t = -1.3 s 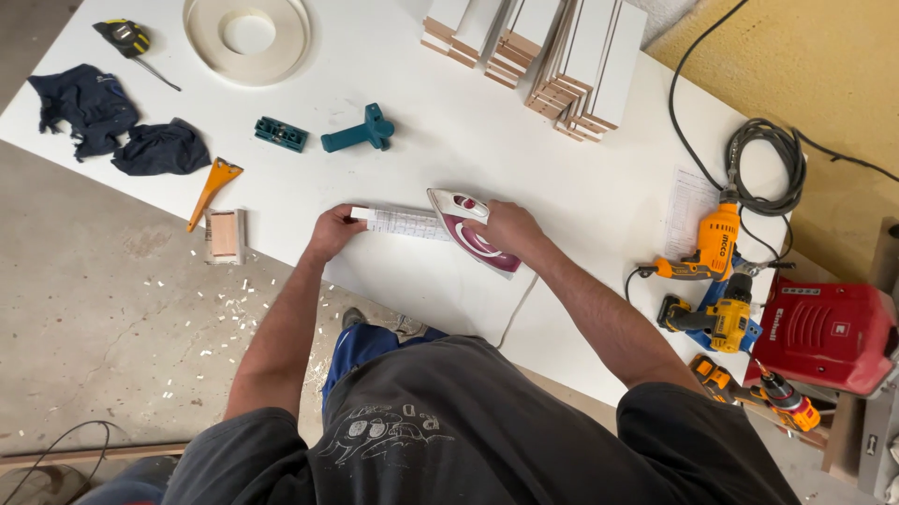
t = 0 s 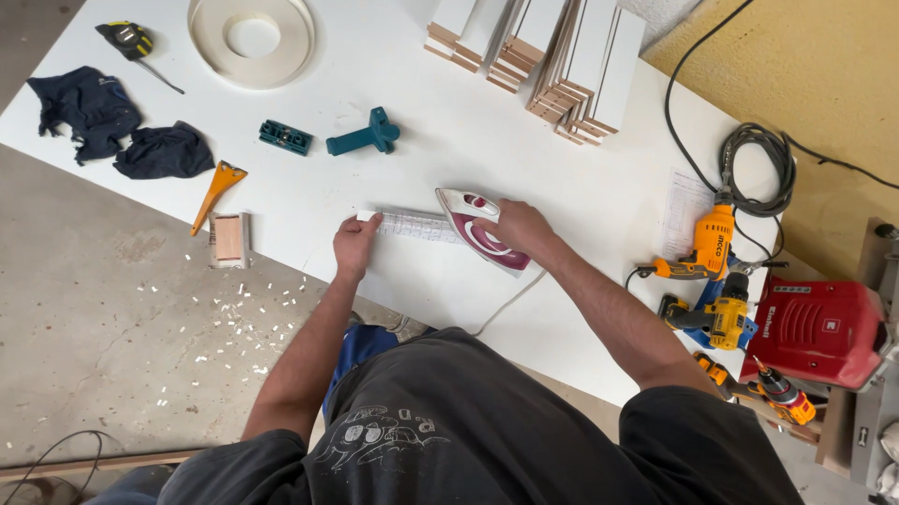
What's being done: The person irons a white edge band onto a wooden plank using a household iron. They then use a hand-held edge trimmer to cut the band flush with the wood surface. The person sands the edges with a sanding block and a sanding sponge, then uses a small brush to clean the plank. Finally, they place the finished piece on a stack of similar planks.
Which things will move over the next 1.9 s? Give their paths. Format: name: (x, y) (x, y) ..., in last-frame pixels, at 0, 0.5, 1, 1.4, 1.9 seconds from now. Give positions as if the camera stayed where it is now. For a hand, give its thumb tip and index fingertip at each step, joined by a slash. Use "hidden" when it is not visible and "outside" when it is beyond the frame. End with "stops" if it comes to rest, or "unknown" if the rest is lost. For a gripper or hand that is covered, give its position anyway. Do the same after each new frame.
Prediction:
white and purple clothes iron: (480, 229) (510, 237) (447, 227) (421, 224) (383, 219)
left hand: (380, 217)/(374, 230) (376, 217)/(371, 231) (378, 228)/(372, 229) (361, 225)/(362, 230) (351, 245)/(355, 221)
right hand: (476, 220)/(500, 217) (506, 225)/(529, 222) (437, 218)/(462, 211) (411, 216)/(438, 209) (374, 209)/(402, 203)

